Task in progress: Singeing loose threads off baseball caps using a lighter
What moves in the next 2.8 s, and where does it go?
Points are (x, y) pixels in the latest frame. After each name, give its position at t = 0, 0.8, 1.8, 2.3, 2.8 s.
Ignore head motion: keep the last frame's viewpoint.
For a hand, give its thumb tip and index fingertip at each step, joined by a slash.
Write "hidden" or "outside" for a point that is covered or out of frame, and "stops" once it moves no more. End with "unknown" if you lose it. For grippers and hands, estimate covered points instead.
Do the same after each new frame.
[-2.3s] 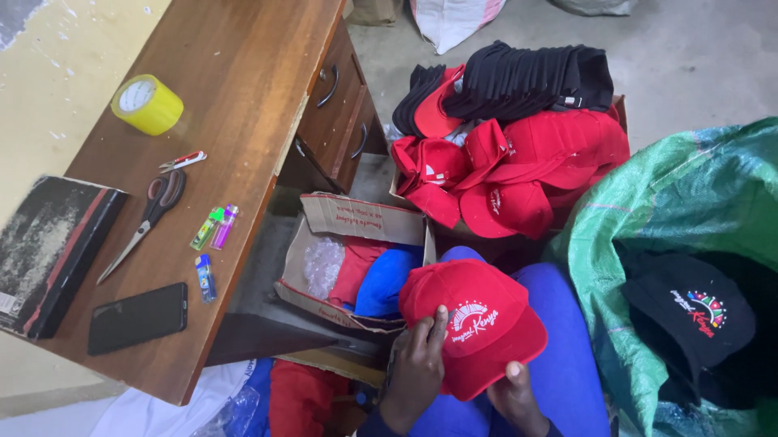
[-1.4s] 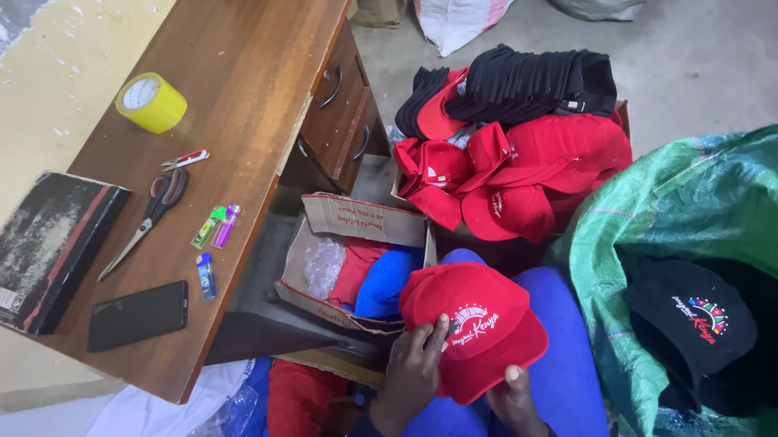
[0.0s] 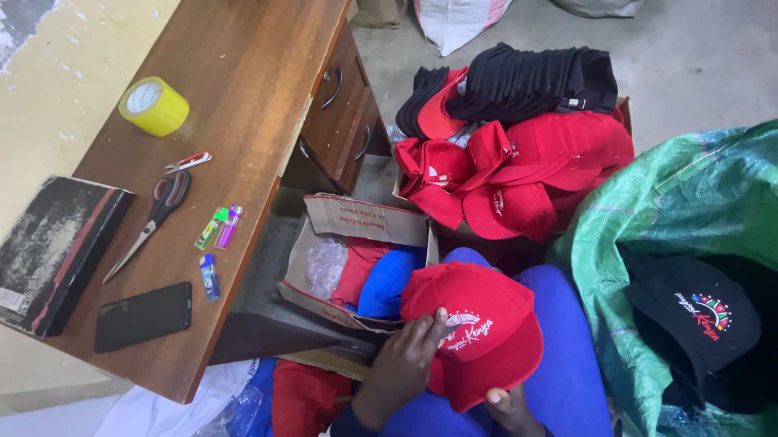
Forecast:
red cap with white logo: (472, 330) (469, 331) (479, 329) (484, 323) (489, 318)
purple thread snips: (446, 331) (438, 329) (412, 326) (202, 300) (206, 337)
left hand: (432, 346)/(443, 310) (431, 342)/(441, 306) (431, 326)/(428, 301) (216, 311)/(192, 299) (233, 266)/(216, 268)
right hand: (491, 393)/(491, 343) (492, 393)/(487, 342) (510, 377)/(500, 337) unknown

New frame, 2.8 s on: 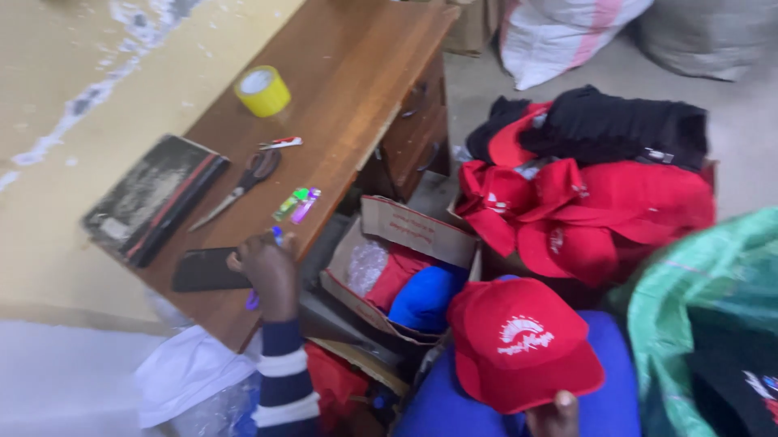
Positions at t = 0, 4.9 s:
left hand: (287, 238)/(272, 237) (499, 324)/(487, 347)

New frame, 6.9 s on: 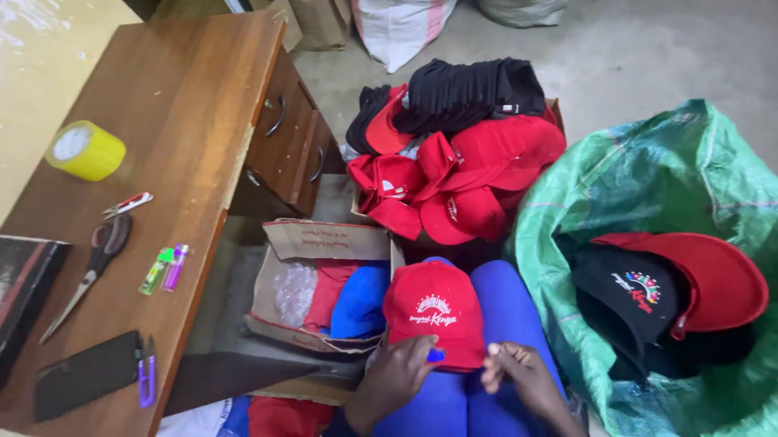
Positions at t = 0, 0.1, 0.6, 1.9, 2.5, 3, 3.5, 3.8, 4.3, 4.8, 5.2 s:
red cap with white logo: (433, 313) (439, 307) (467, 324) (457, 327) (428, 317) (422, 310) (424, 309) (429, 312) (433, 310) stops
blue lighter: (434, 356) (420, 345) (488, 377) hidden outside stops
purple thread snips: (146, 374) (146, 374) (146, 374) (146, 374) (208, 358) (407, 325) (406, 320) (405, 317) (420, 321) (421, 337) (424, 343)
left hand: (430, 364)/(433, 342) (432, 355)/(431, 333) (489, 388)/(495, 349) (280, 335)/(274, 318) (235, 358)/(234, 339) (417, 342)/(430, 314) (418, 340)/(434, 321) (418, 334)/(432, 316) (424, 338)/(439, 322) (433, 354)/(434, 330) (438, 356)/(434, 334)
right hand: (502, 348)/(494, 366) (501, 357)/(493, 387) (524, 364)/(500, 338) (504, 333)/(487, 323) (498, 324)/(471, 316) (483, 323)/(462, 313) (481, 324)/(462, 313) (479, 328)/(462, 315) (480, 326)/(463, 316) (491, 321)/(466, 309) (480, 338)/(477, 312)

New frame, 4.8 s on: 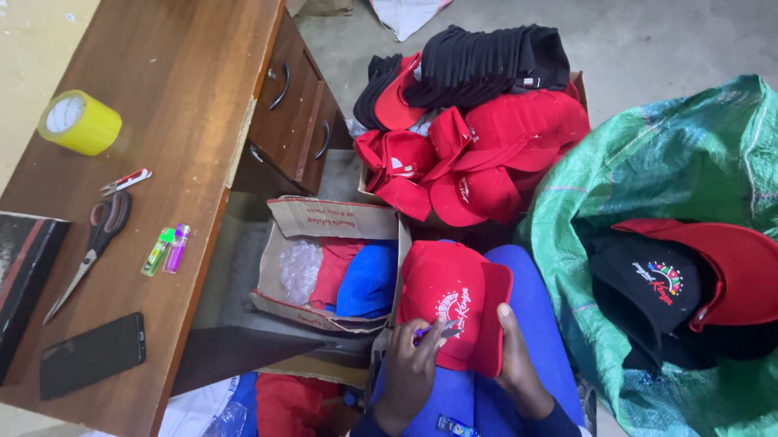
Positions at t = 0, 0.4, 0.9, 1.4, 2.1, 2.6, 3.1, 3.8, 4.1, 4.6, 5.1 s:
purple thread snips: (433, 333) (436, 337) (444, 335) (428, 324) (422, 317) (421, 317) (411, 312) (411, 329) (415, 330) (425, 337) (428, 336)
left hand: (442, 343)/(444, 318) (447, 345)/(443, 322) (451, 346)/(451, 323) (433, 335)/(443, 309) (428, 330)/(439, 309) (430, 329)/(442, 309) (418, 324)/(422, 297) (422, 338)/(424, 311) (422, 338)/(426, 315) (433, 346)/(432, 323) (439, 346)/(435, 322)
right hand: (502, 309)/(476, 296) (491, 326)/(488, 300) (504, 313)/(481, 301) (494, 323)/(475, 301) (486, 322)/(473, 299) (486, 324)/(472, 301) (481, 333)/(466, 307) (504, 309)/(476, 300) (503, 307)/(482, 301) (504, 304)/(480, 295) (504, 301)/(479, 292)

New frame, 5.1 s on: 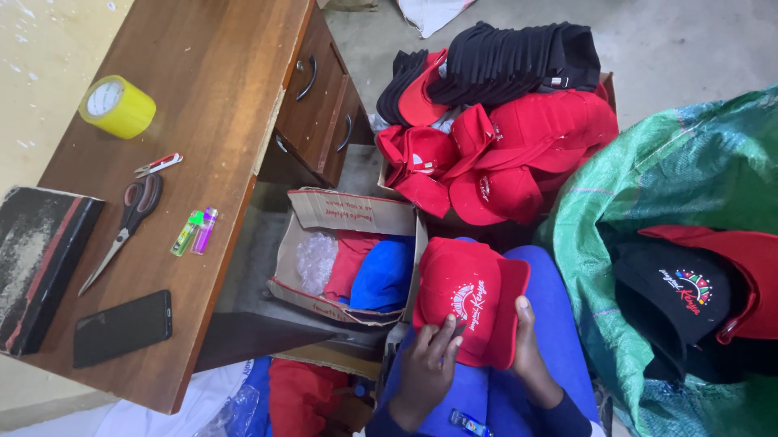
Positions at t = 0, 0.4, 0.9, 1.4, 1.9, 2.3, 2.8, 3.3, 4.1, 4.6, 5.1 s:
left hand: (457, 341)/(454, 317) (464, 339)/(459, 314) (459, 342)/(454, 318) (460, 342)/(455, 317) (458, 344)/(454, 318) (458, 340)/(452, 315) (456, 338)/(455, 318) (448, 335)/(453, 311) stops

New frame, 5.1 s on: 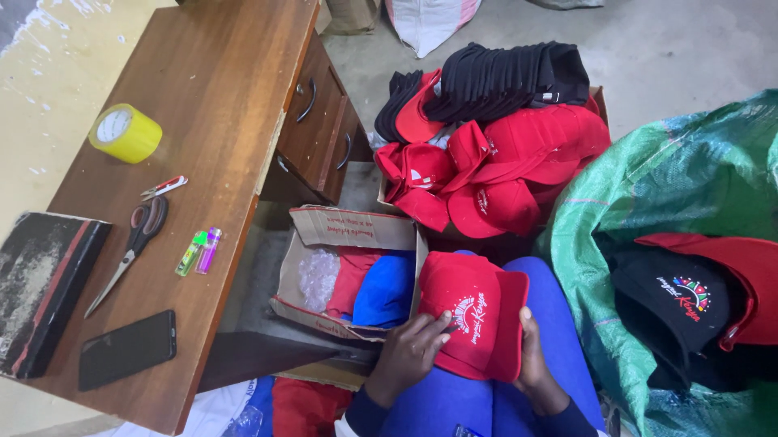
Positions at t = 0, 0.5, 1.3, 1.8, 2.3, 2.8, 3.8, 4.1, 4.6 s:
purple thread snips: (441, 329) (443, 327) (441, 325) (442, 324) (448, 325) (442, 320) (434, 311) stops
right hand: (526, 311)/(494, 299) (525, 314)/(493, 304) (523, 318)/(494, 311) (522, 317)/(494, 305) (516, 317)/(487, 303) (512, 318)/(485, 304) (505, 324)/(487, 301) stops

